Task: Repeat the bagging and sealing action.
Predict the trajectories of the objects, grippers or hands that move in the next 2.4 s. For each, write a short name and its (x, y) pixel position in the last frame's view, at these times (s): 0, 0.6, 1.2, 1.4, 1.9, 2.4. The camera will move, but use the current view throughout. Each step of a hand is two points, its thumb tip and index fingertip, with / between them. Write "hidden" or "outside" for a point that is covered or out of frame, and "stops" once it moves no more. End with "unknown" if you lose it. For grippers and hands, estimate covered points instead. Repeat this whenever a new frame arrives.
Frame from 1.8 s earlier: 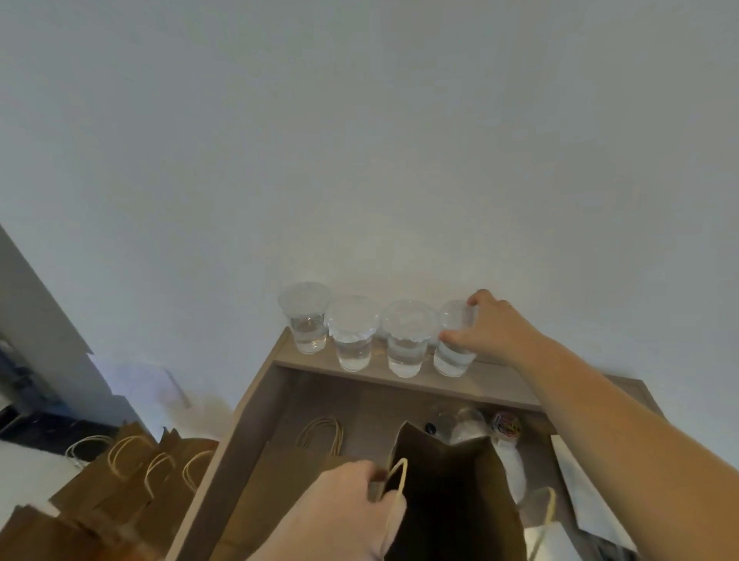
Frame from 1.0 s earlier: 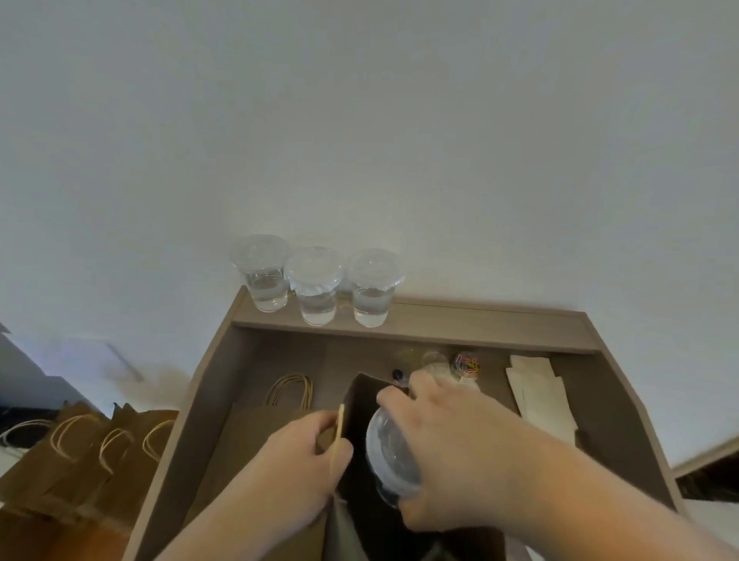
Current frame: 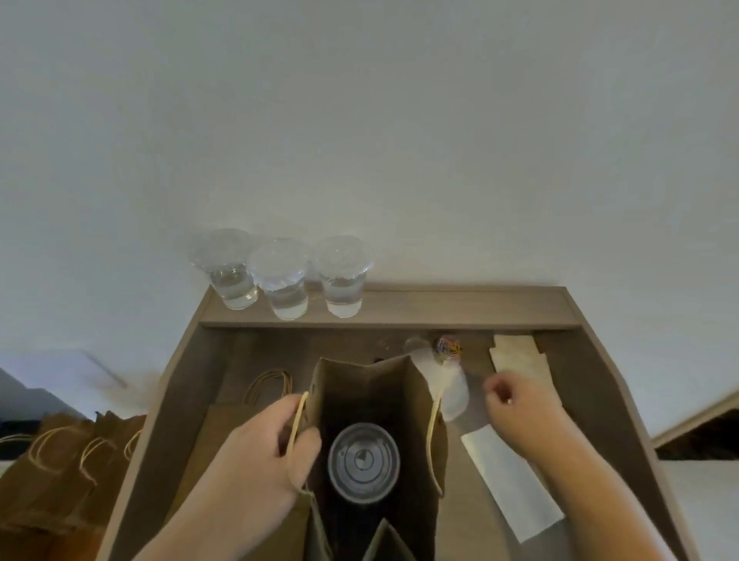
brown paper bag with handles: (375, 463) (379, 477) (375, 492) (370, 500) (374, 483) (382, 482)
white paper napkin: (512, 482) (488, 420) (361, 490) (361, 527) stops
left hand: (325, 424)/(329, 405) (335, 428)/(336, 408) (326, 433)/(332, 404) (334, 430)/(336, 399) (327, 429)/(330, 417) (340, 433)/(339, 409)
right hand: (487, 394)/(476, 389) (484, 396)/(489, 390) (325, 495)/(347, 426) (370, 474)/(374, 402) (543, 478)/(552, 463) (557, 476)/(561, 482)

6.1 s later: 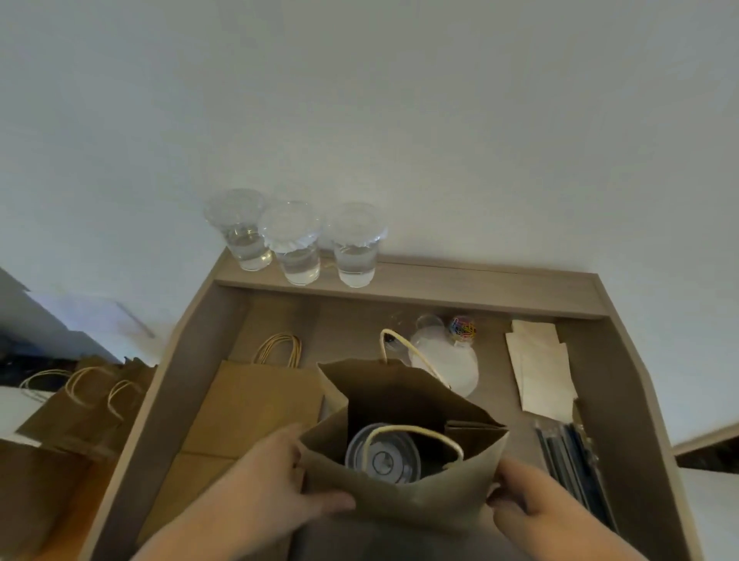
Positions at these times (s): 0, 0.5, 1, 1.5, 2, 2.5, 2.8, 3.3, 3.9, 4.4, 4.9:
clear lidded cup of water: (383, 457) (369, 450) (369, 450) (369, 450) (369, 450) (369, 450) (369, 450) (369, 450) (369, 450) (369, 450) hidden
brown paper bag with handles: (402, 457) (405, 442) (401, 457) (406, 466) (401, 462) (399, 460) (391, 463) (392, 485) (392, 485) (407, 489) (398, 499)
yellow paper clip: hidden hidden hidden hidden hidden hidden (474, 342) (393, 363) (406, 365) (424, 391) hidden
left hand: (357, 510)/(353, 451) (343, 444)/(315, 385) (368, 400)/(373, 371) (346, 405)/(366, 399) (341, 412)/(351, 401) (336, 417)/(348, 399) (325, 406)/(344, 389) (394, 360)/(395, 363) (403, 357)/(402, 383) (380, 552)/(403, 389) (410, 432)/(396, 431)
right hand: (488, 506)/(457, 478) (472, 469)/(508, 384) (449, 445)/(445, 418) (495, 396)/(451, 405) (459, 330)/(463, 338) (469, 331)/(463, 337) (477, 349)/(472, 348) (399, 365)/(390, 359) (399, 371)/(397, 357) (426, 375)/(423, 384) (407, 431)/(410, 431)

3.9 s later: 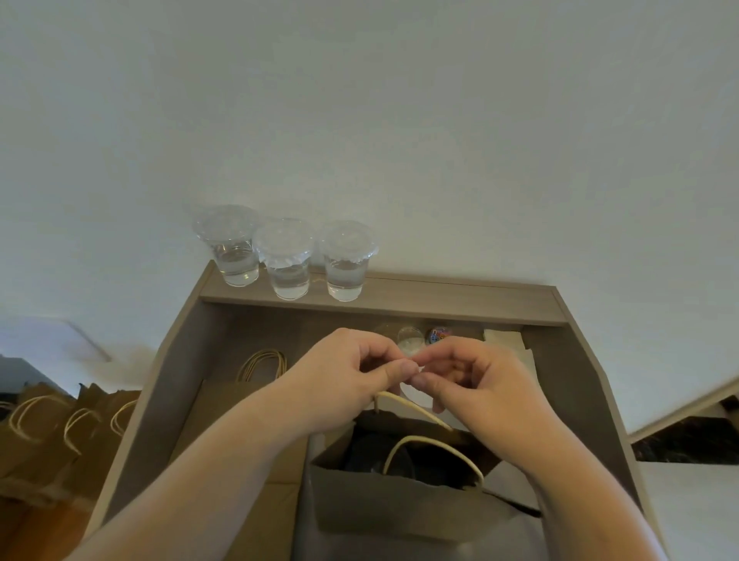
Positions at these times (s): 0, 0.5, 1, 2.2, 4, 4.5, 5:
brown paper bag with handles: (410, 486) (428, 484) (416, 495) (408, 493) hidden hidden hidden
yellow paper clip: (418, 369) (432, 393) hidden hidden hidden hidden hidden
left hand: (414, 362)/(416, 386) (416, 539)/(417, 391) (427, 429)/(407, 433) (424, 433)/(418, 432) unknown
right hand: (413, 374)/(409, 362) (433, 378)/(431, 386) (421, 430)/(425, 430) (416, 438)/(416, 438) unknown

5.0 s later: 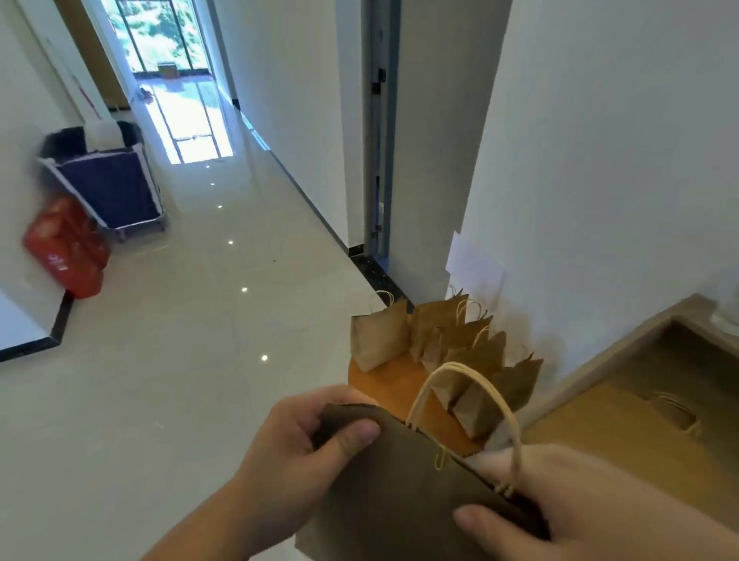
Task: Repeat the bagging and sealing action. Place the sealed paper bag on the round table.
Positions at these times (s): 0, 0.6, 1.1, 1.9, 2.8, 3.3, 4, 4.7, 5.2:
brown paper bag with handles: hidden (316, 319) (390, 297) (382, 265) hidden hidden hidden hidden hidden
brown paper bag with handles: (635, 445) (635, 445) (635, 445) (635, 445) (635, 445) (635, 445) outside outside outside

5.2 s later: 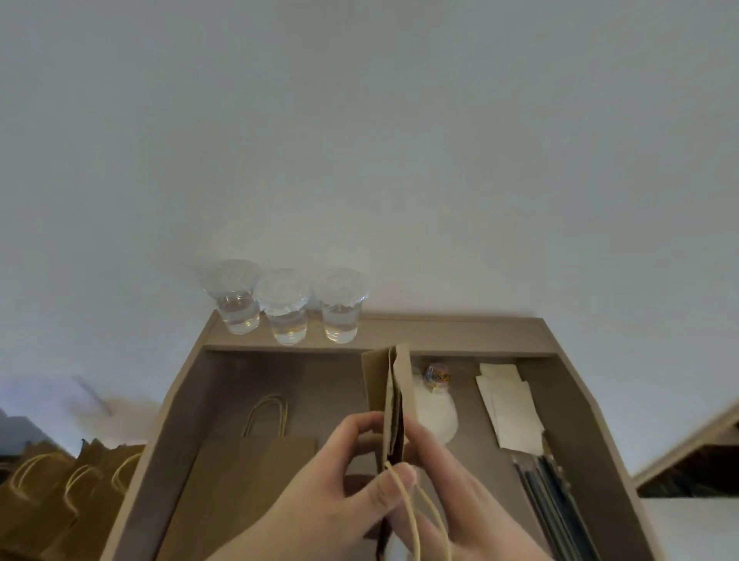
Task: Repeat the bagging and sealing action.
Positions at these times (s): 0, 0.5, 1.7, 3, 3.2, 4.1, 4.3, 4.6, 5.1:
brown paper bag with handles: (393, 434) (389, 480) (377, 497) (433, 507) (440, 494) (422, 488) (416, 490) stops
clear lidded cup of water: (341, 304) (341, 304) (341, 304) (408, 442) (395, 473) (404, 487) stops
left hand: (415, 458)/(394, 416) (363, 472)/(374, 432) (300, 462)/(300, 486) (365, 441)/(368, 458) (369, 443)/(369, 464) (377, 437)/(376, 414) (374, 437)/(374, 411) (371, 430)/(371, 410) (373, 434)/(368, 403)
right hand: (381, 481)/(385, 397) (403, 501)/(390, 424) (430, 355)/(419, 357) (397, 484)/(391, 386) (402, 512)/(392, 426) (520, 478)/(521, 490) (529, 499)/(535, 506) (533, 518)/(536, 521) (533, 506)/(548, 523)

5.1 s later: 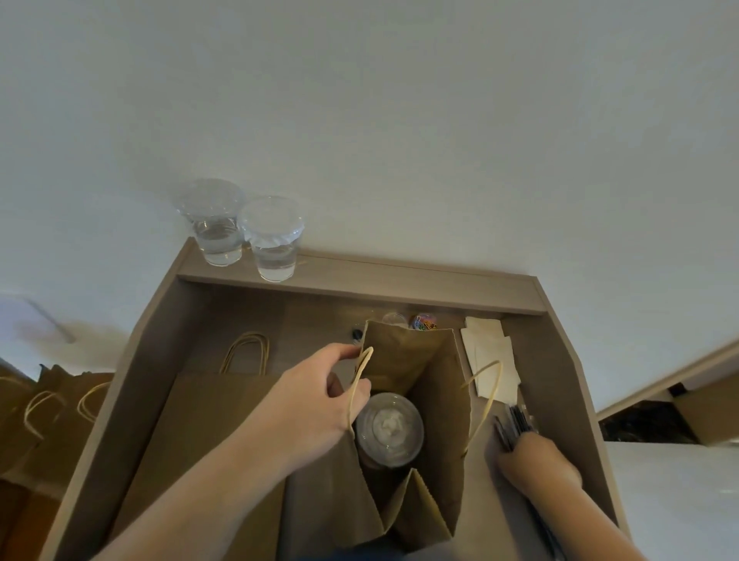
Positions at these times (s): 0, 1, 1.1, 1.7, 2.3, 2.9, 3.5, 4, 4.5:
brown paper bag with handles: (404, 434) (416, 435) (408, 431) (443, 420) (448, 425) (435, 433) (424, 435) (411, 414) (408, 433)
white paper napkin: (494, 365) (494, 365) (494, 365) (494, 365) (497, 342) (493, 344) (552, 310) (398, 423) (394, 423)
left hand: (368, 379)/(364, 348) (358, 380)/(353, 345) (358, 380)/(354, 347) (371, 370)/(372, 346) (377, 377)/(376, 349) (365, 381)/(367, 360) (373, 382)/(363, 356) (352, 356)/(368, 339) (336, 421)/(352, 412)
right hand: (504, 449)/(515, 464) (434, 351)/(421, 315) (447, 335)/(437, 294) (471, 371)/(484, 369) (478, 361)/(492, 358) (485, 367)/(489, 357) (523, 357)/(542, 359) (383, 501)/(400, 531) (411, 522)/(433, 465)

